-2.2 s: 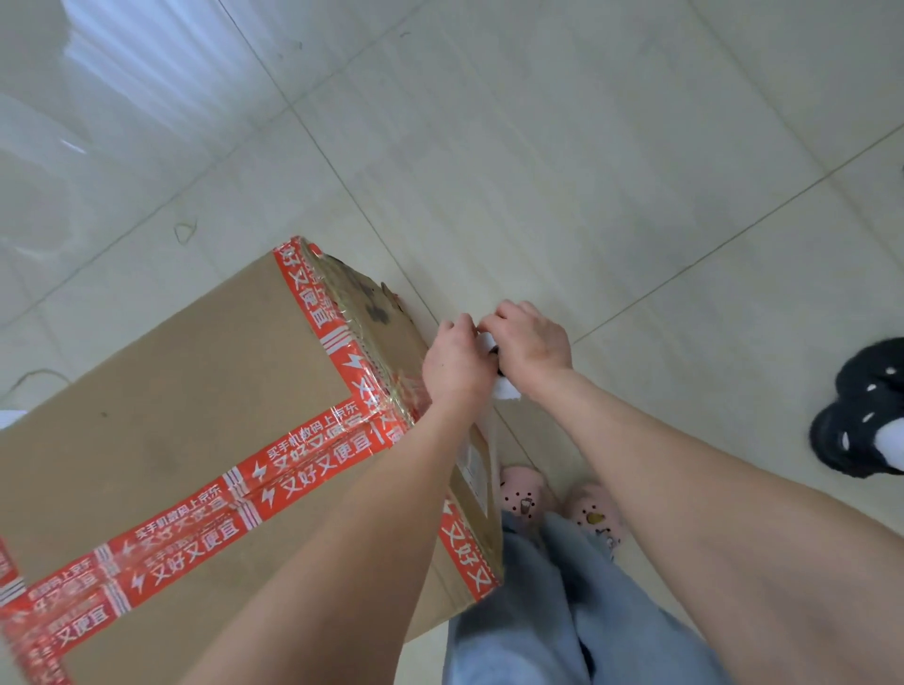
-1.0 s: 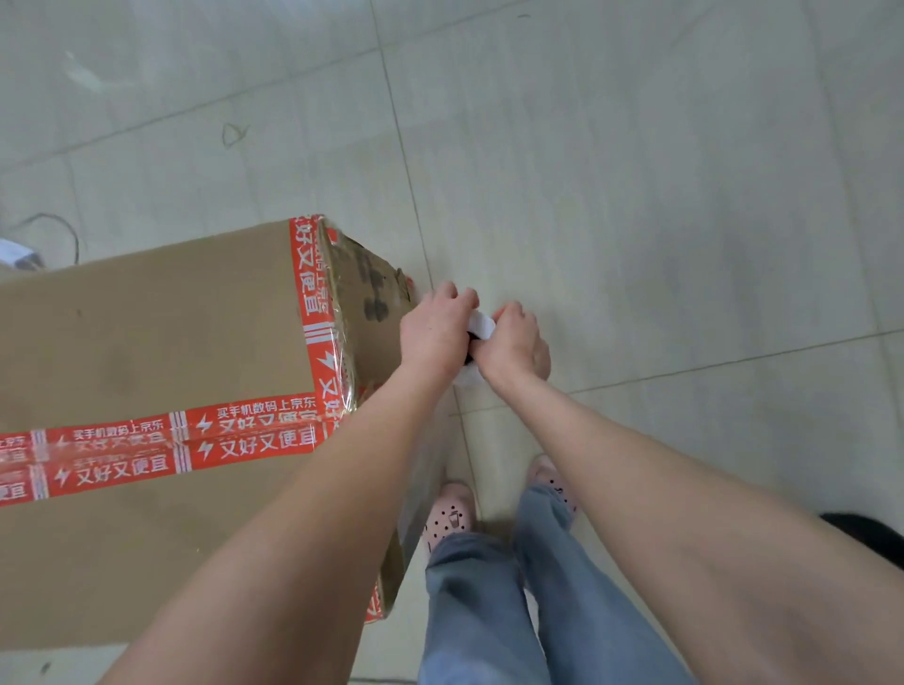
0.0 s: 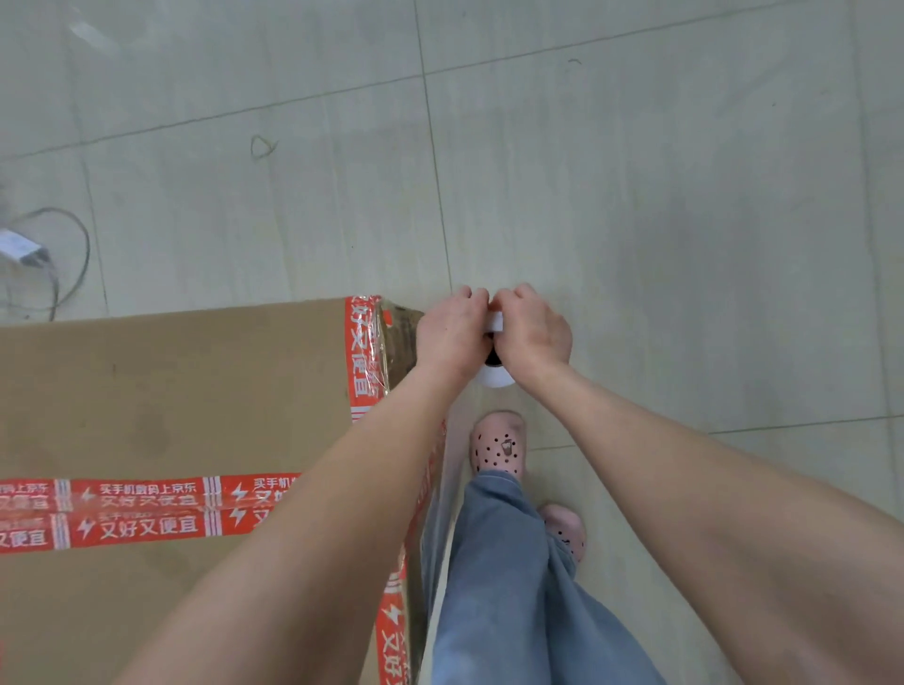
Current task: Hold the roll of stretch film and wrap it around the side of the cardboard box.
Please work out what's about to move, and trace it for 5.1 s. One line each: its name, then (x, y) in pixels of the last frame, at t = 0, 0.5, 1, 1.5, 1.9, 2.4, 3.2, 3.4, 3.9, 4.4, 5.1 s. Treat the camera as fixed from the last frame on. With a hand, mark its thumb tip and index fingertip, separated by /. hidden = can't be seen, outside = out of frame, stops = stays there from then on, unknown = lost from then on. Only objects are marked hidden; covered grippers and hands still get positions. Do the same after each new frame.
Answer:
white roll of stretch film: (493, 350) (485, 328) (438, 280) (439, 265) (385, 241) (384, 240) (335, 224) (324, 222) (263, 233) (231, 233) (203, 229)
left hand: (482, 324)/(477, 308) (470, 306)/(478, 272) (417, 254)/(409, 248) (422, 234)/(415, 225) (368, 230)/(346, 225) (356, 219)/(354, 210) (307, 216)/(305, 200) (291, 211)/(288, 205) (245, 238)/(225, 241) (205, 233)/(199, 236) (174, 235)/(170, 229)
right hand: (507, 325)/(498, 307) (494, 311)/(508, 301) (438, 249)/(427, 234) (447, 232)/(436, 224) (380, 212)/(360, 198) (385, 212)/(374, 204) (334, 209)/(331, 189) (316, 197)/(307, 189) (262, 212)/(240, 193) (212, 209)/(200, 216) (190, 211)/(177, 215)

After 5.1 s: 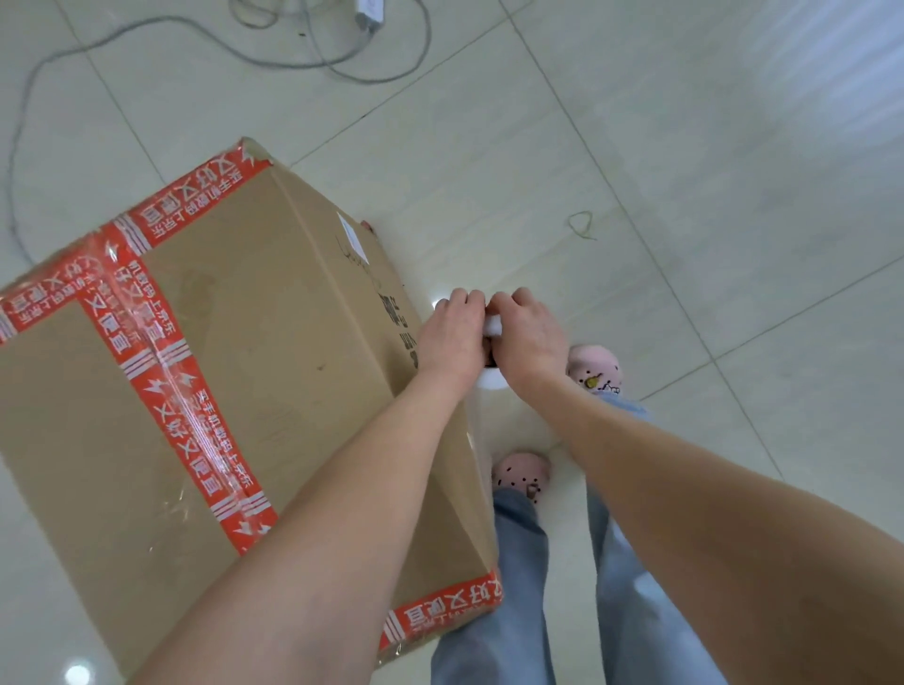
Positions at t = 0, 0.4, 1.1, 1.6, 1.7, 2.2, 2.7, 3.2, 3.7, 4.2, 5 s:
white roll of stretch film: (490, 352) (460, 319) (451, 282) (458, 272) (446, 264) (426, 226) (412, 200) (398, 177) (359, 156) (360, 140) (319, 119)
left hand: (472, 324)/(475, 310) (440, 313)/(422, 299) (426, 270)/(419, 264) (432, 250)/(437, 235) (417, 244)/(421, 229) (401, 220)/(387, 202) (382, 184)/(379, 174) (373, 161)/(372, 142) (330, 146)/(323, 143) (329, 120)/(325, 106) (288, 104)/(282, 91)
right hand: (503, 334)/(493, 314) (471, 299)/(460, 269) (447, 250)/(431, 239) (463, 256)/(463, 237) (456, 243)/(446, 224) (439, 210)/(439, 178) (416, 169)/(395, 159) (407, 155)/(392, 139) (352, 134)/(332, 124) (359, 111)/(352, 111) (317, 99)/(310, 90)

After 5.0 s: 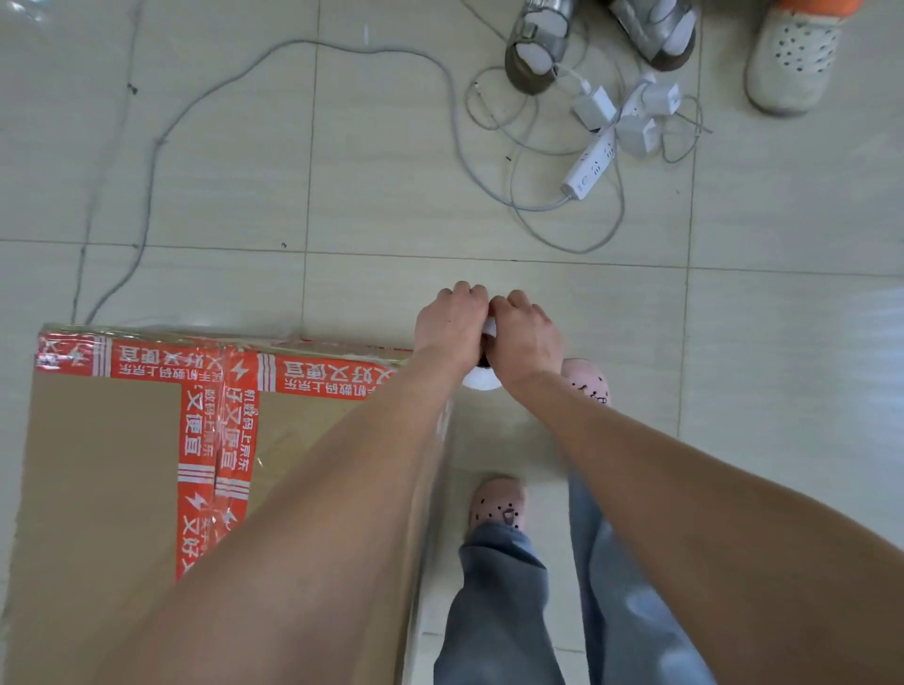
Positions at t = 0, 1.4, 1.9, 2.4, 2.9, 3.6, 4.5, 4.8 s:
white roll of stretch film: (486, 352) (397, 290) (349, 265) (343, 266) (281, 262) (239, 258) (199, 249) (179, 253)
left hand: (469, 324)/(471, 304) (366, 278)/(357, 260) (328, 260)/(314, 261) (317, 253)/(311, 236) (266, 268)/(245, 273) (223, 269)/(203, 276) (179, 254)/(160, 251) (153, 261)/(145, 267)
right hand: (496, 338)/(494, 320) (399, 276)/(405, 255) (346, 244)/(323, 235) (344, 250)/(337, 231) (287, 245)/(264, 218) (240, 240)/(229, 212) (188, 228)/(169, 225) (146, 233)/(142, 243)

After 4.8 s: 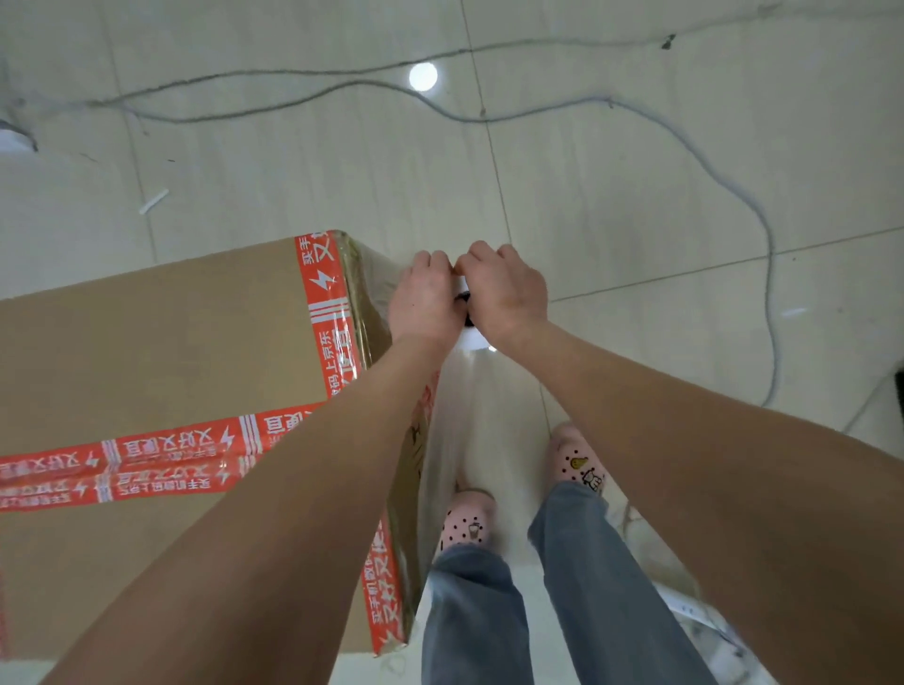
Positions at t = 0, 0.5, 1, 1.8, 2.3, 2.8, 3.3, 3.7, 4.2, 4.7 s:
white roll of stretch film: (468, 311) (469, 295) (439, 259) (443, 210) (402, 190) (366, 179) (295, 176) (302, 169) (243, 183) (225, 181)
left hand: (451, 288)/(443, 275) (455, 268)/(459, 245) (422, 235)/(412, 221) (416, 204)/(402, 183) (380, 171)/(373, 161) (343, 160)/(346, 145) (278, 177)/(260, 182) (276, 154)/(276, 141) (229, 186)/(210, 194) (205, 185)/(190, 195)
right hand: (477, 279)/(467, 266) (478, 279)/(486, 256) (447, 236)/(439, 209) (454, 206)/(474, 184) (407, 148)/(400, 147) (373, 158)/(375, 144) (301, 150)/(295, 126) (300, 143)/(300, 130) (235, 159)/(220, 147) (204, 157)/(194, 167)

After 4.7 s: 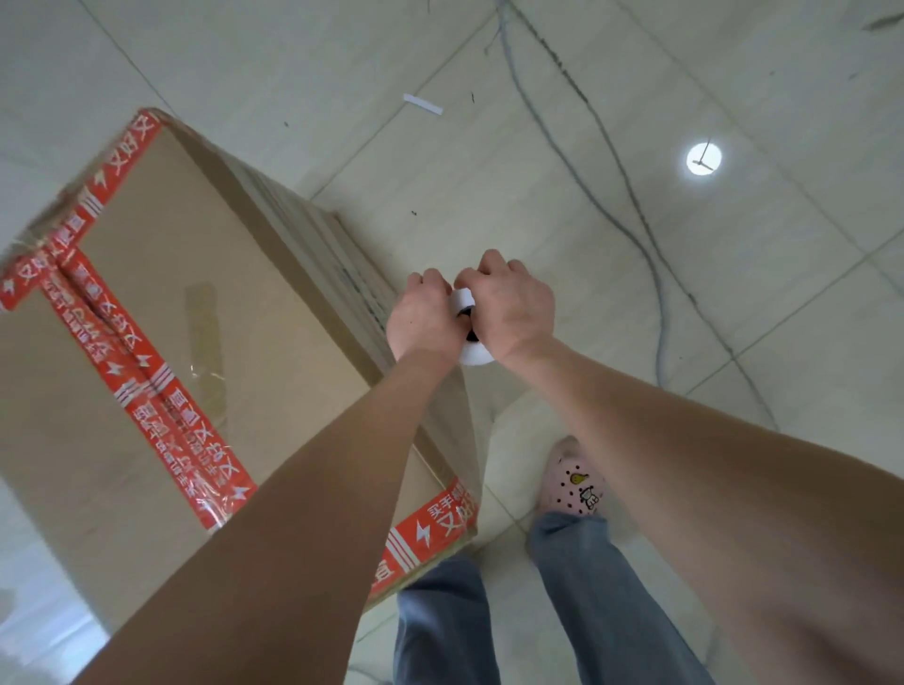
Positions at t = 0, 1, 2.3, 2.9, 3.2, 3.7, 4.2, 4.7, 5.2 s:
white roll of stretch film: (469, 326) (411, 274) (388, 208) (351, 179) (356, 167) (321, 142) (294, 117) (297, 102) (237, 98)
left hand: (455, 309)/(437, 291) (388, 260)/(377, 255) (365, 188)/(367, 166) (325, 177)/(306, 167) (332, 147)/(328, 134) (293, 138)/(278, 122) (271, 108)/(260, 97) (261, 81)/(263, 61) (207, 93)/(195, 91)
right hand: (480, 302)/(466, 283) (420, 259)/(397, 232) (398, 181)/(395, 170) (360, 159)/(360, 132) (354, 135)/(353, 129) (325, 124)/(326, 97) (286, 93)/(279, 89) (296, 81)/(300, 77) (238, 80)/(210, 56)

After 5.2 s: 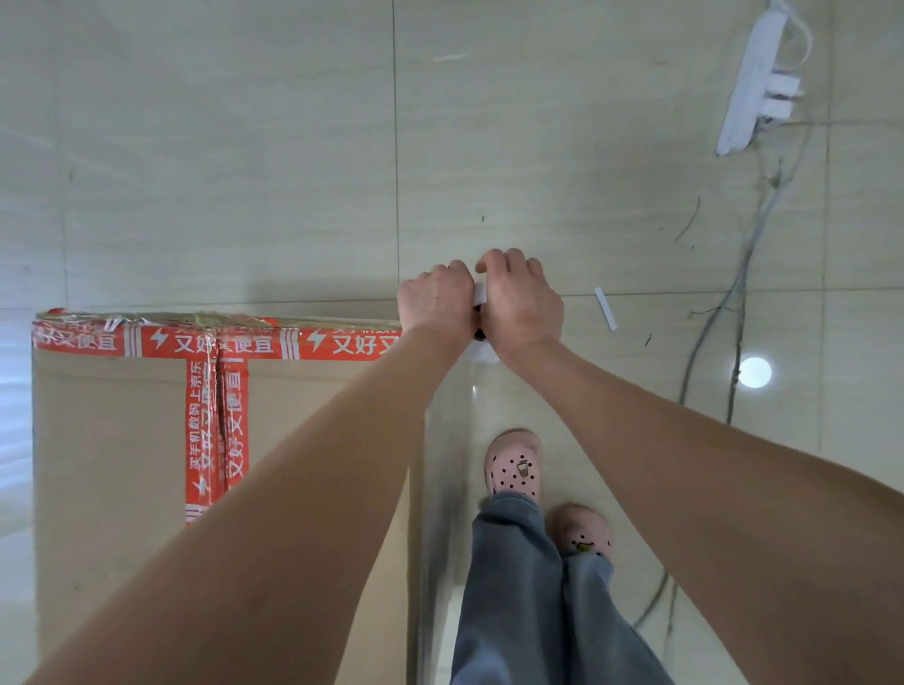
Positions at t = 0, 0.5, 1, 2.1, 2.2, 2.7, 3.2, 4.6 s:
white roll of stretch film: (480, 322) (486, 307) (432, 262) (383, 212) (373, 206) (328, 223) (288, 228) (243, 199)
left hand: (459, 300)/(450, 280) (469, 275)/(470, 258) (411, 252)/(393, 229) (354, 199)/(348, 188) (345, 199)/(335, 195) (299, 219)/(287, 204) (262, 223)/(248, 227) (205, 199)/(199, 195)
right hand: (494, 312)/(487, 266) (504, 287)/(499, 268) (450, 255)/(467, 229) (388, 186)/(380, 174) (376, 177)/(361, 173) (335, 204)/(325, 182) (274, 200)/(257, 200) (224, 172)/(220, 179)

